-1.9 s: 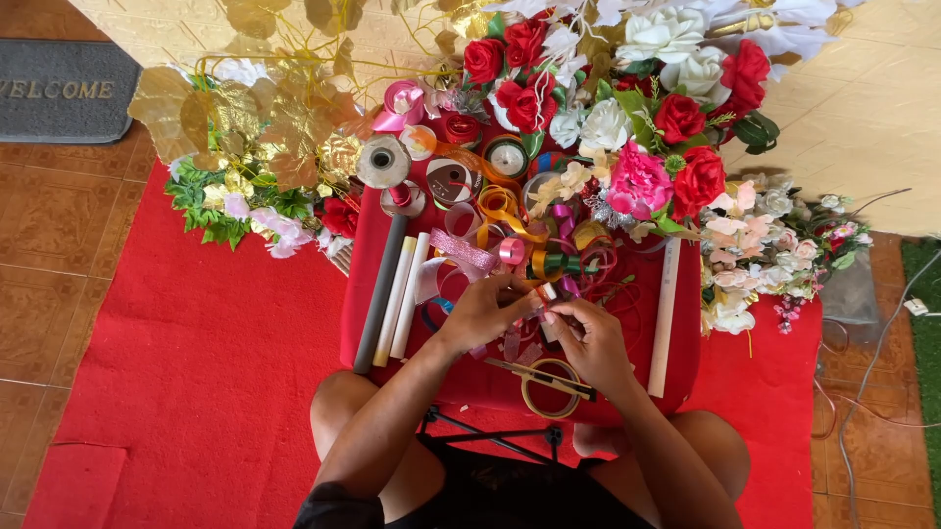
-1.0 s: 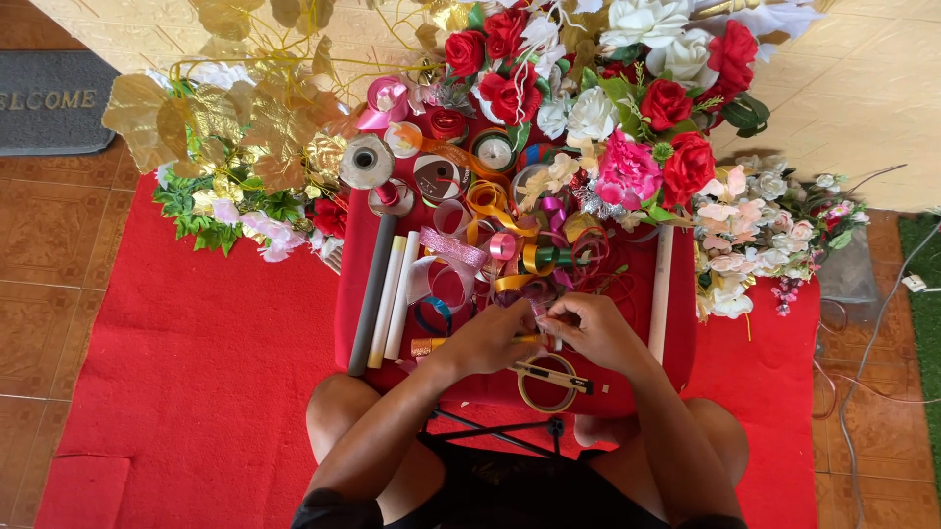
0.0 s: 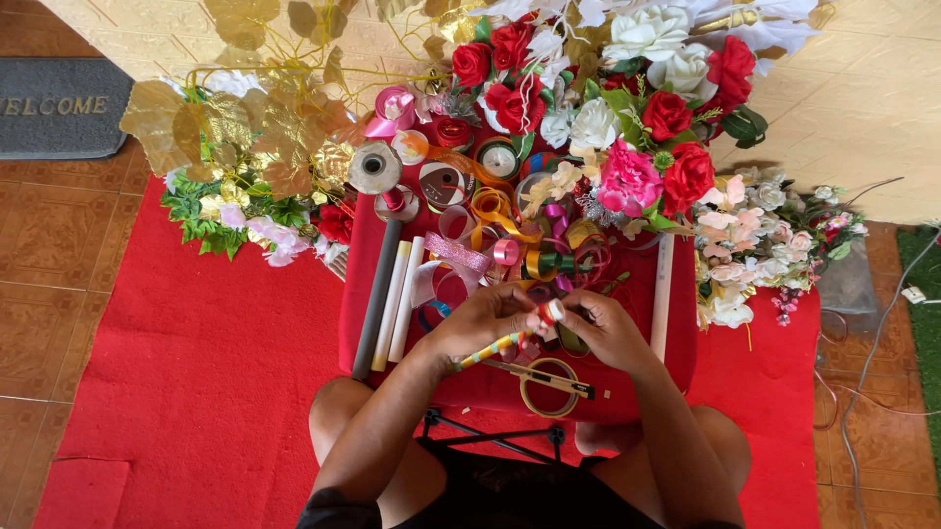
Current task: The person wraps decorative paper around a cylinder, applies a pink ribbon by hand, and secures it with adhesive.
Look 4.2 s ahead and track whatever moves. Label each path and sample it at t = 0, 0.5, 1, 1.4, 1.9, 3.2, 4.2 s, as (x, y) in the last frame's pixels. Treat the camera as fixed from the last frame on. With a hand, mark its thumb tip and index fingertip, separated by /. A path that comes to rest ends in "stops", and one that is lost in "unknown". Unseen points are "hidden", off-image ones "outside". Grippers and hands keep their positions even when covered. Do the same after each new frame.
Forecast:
gold striped wrapped tube: (506, 339) (479, 343) (508, 317) (504, 340) (508, 351) (507, 319) (509, 339)
left hand: (540, 319)/(538, 313) (539, 346)/(533, 331) (534, 301)/(523, 295) (537, 318)/(537, 307) (534, 347)/(544, 323) (527, 329)/(529, 308) (531, 330)/(541, 308)
right hand: (555, 308)/(553, 316) (547, 324)/(548, 329) (549, 312)/(544, 320) (555, 313)/(552, 321) (564, 304)/(563, 310) (547, 320)/(547, 320) (573, 299)/(565, 304)

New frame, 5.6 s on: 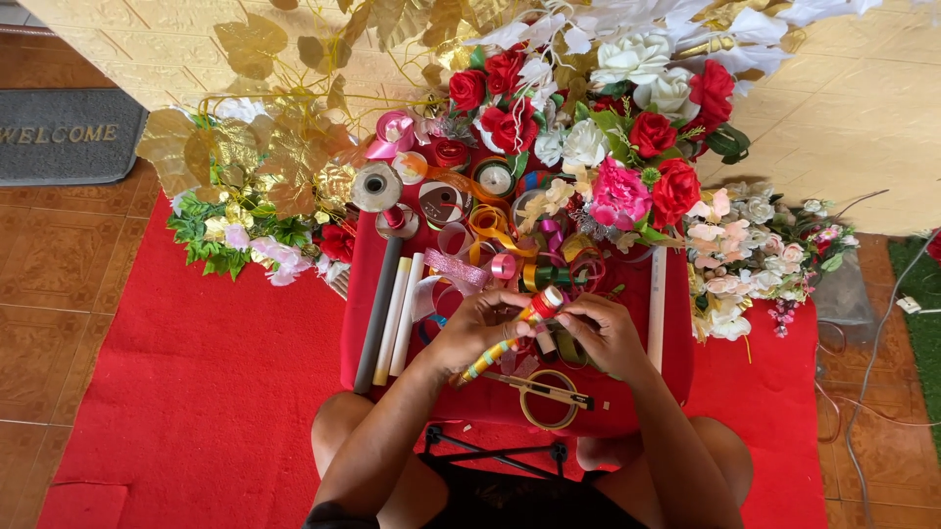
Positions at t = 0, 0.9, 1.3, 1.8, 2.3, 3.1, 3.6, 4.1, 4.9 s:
gold striped wrapped tube: (507, 339) (505, 326) (505, 313) (514, 345) (504, 356) (496, 338) (499, 329) (513, 326) (515, 371)
thin red ribbon: (543, 306) (535, 316) (533, 299) (547, 318) (552, 353) (542, 323) (536, 311) (542, 307) (556, 372)
left hand: (527, 328)/(534, 306) (519, 334)/(521, 313) (520, 320)/(517, 296) (530, 339)/(540, 317) (535, 367)/(540, 352) (526, 342)/(531, 322) (526, 329)/(525, 305) (532, 327)/(529, 305) (538, 385)/(544, 362)
right hand: (561, 311)/(554, 319) (540, 329)/(540, 332) (546, 327)/(543, 328) (565, 312)/(555, 318) (555, 334)/(553, 337) (551, 319)/(548, 323) (543, 326)/(544, 327) (549, 322)/(543, 325) (555, 335)/(557, 343)

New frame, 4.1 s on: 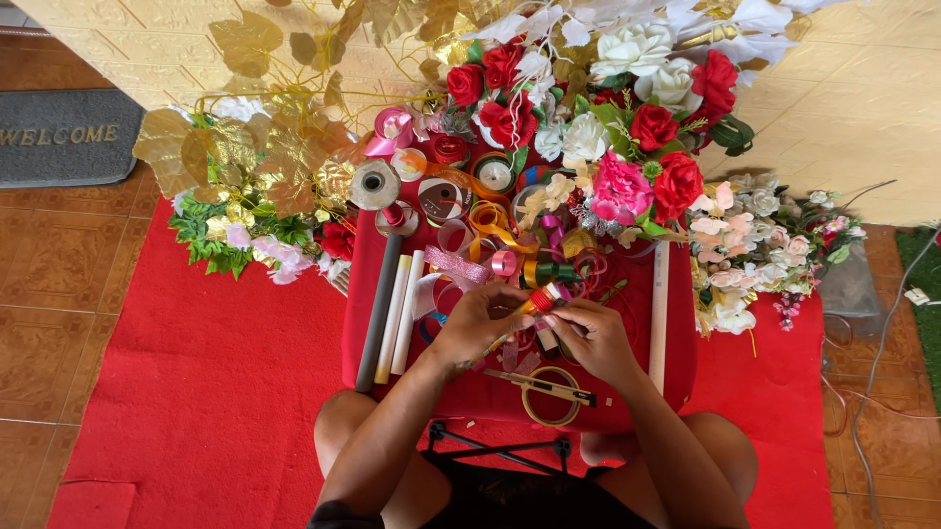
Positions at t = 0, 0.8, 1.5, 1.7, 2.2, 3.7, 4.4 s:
gold striped wrapped tube: (512, 320) (515, 366) (503, 329) (504, 320) (511, 338) (507, 313) (507, 305)
thin red ribbon: (541, 301) (556, 366) (537, 318) (537, 306) (543, 302) (535, 295) (530, 290)
left hand: (530, 322)/(528, 299) (537, 380)/(544, 356) (523, 336)/(523, 310) (527, 327)/(523, 302) (534, 322)/(532, 305) (527, 315)/(516, 288) (525, 308)/(516, 286)
right hand: (548, 316)/(542, 319) (554, 330)/(556, 337) (542, 331)/(546, 336) (545, 324)/(542, 327) (555, 312)/(545, 317) stops

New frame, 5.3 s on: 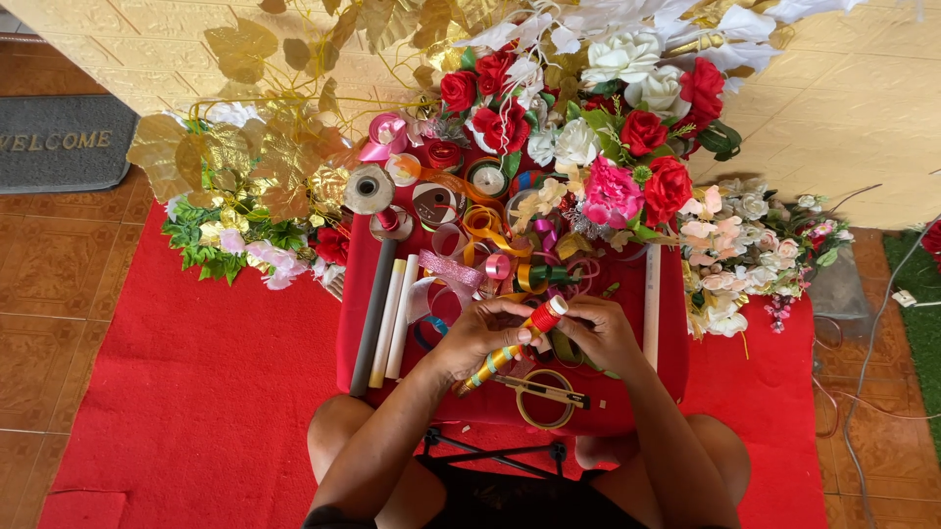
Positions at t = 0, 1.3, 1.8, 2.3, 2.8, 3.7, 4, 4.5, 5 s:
gold striped wrapped tube: (512, 347) (502, 320) (505, 315) (509, 343) (503, 339) (512, 366) (495, 350) (505, 323) (506, 339)
thin red ribbon: (544, 317) (531, 305) (530, 300) (539, 311) (533, 302) (551, 365) (539, 340) (531, 310) (539, 307)
left hand: (530, 336)/(536, 316) (524, 324)/(517, 301) (522, 316)/(514, 295) (529, 330)/(528, 310) (525, 314)/(522, 299) (538, 379)/(544, 359) (531, 357)/(524, 334) (522, 327)/(513, 308) (531, 320)/(519, 309)
right hand: (555, 315)/(547, 314) (544, 327)/(537, 329) (543, 327)/(535, 329) (548, 323)/(537, 324) (560, 326)/(548, 328) (544, 337)/(544, 341) (541, 336)/(541, 340) (534, 330)/(527, 331) (541, 323)/(534, 324)

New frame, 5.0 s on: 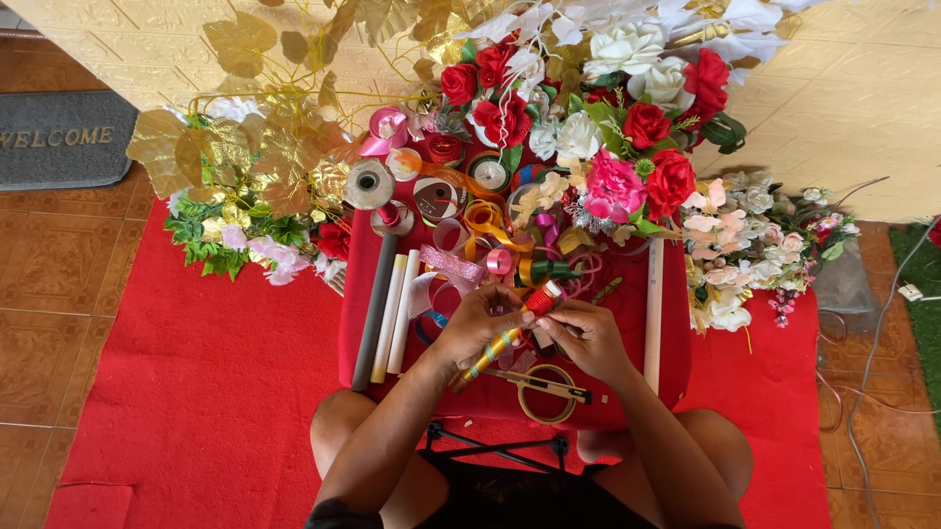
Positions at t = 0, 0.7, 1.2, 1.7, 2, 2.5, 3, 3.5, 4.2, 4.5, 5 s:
gold striped wrapped tube: (507, 335) (508, 338) (515, 356) (514, 353) (499, 343) (505, 315) (503, 327) (511, 347) (506, 349) (502, 314) (499, 312)
thin red ribbon: (540, 303) (539, 300) (553, 342) (552, 348) (541, 336) (530, 289) (530, 287) (540, 321) (544, 337) (529, 300) (527, 296)
left hand: (532, 316)/(520, 305) (529, 321)/(526, 302) (534, 358)/(538, 338) (534, 366)/(537, 349) (529, 352)/(531, 334) (521, 311)/(512, 294) (520, 306)/(513, 291) (524, 336)/(520, 320) (526, 360)/(510, 339) (518, 325)/(492, 310) (515, 316)/(493, 307)
right hand: (542, 319)/(535, 320) (544, 312)/(537, 317) (554, 319)/(552, 326) (545, 325)/(543, 330) (542, 330)/(539, 333) (543, 317)/(539, 315) (554, 310)/(549, 310) (559, 307)/(552, 310) (547, 326)/(545, 327) (542, 327)/(535, 327) (544, 320)/(537, 321)

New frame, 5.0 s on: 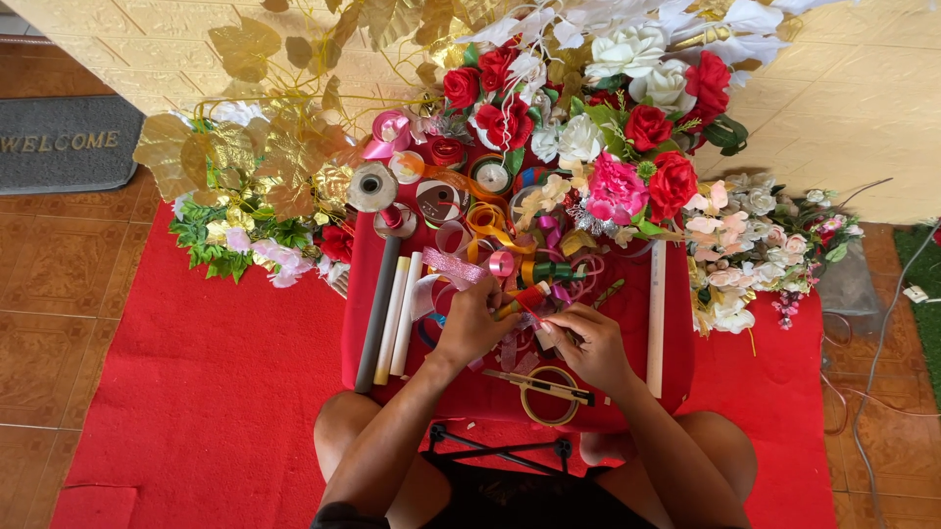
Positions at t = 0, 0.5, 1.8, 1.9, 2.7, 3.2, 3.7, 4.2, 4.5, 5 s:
gold striped wrapped tube: (501, 314) (498, 327) (512, 365) (507, 363) (501, 315) (508, 339) (516, 352) (504, 354) (495, 335) (501, 320)
thin red ribbon: (529, 298) (528, 290) (549, 367) (546, 364) (524, 298) (539, 305) (549, 331) (535, 342) (529, 321) (527, 305)
left hand: (518, 319)/(496, 310) (517, 308)/(488, 299) (531, 380)/(525, 352) (528, 379)/(525, 349) (513, 318)/(493, 301) (525, 323)/(512, 307) (534, 349)/(511, 330) (526, 365)/(508, 349) (511, 343)/(494, 334) (514, 328)/(488, 320)
right hand: (546, 322)/(540, 324) (544, 319)/(539, 320) (545, 319)/(543, 322) (545, 324)/(543, 324) (538, 326)/(532, 328) (542, 318)/(537, 322) (549, 322)/(544, 325) (538, 339)/(538, 338) (527, 338)/(526, 339) (533, 329)/(528, 329)

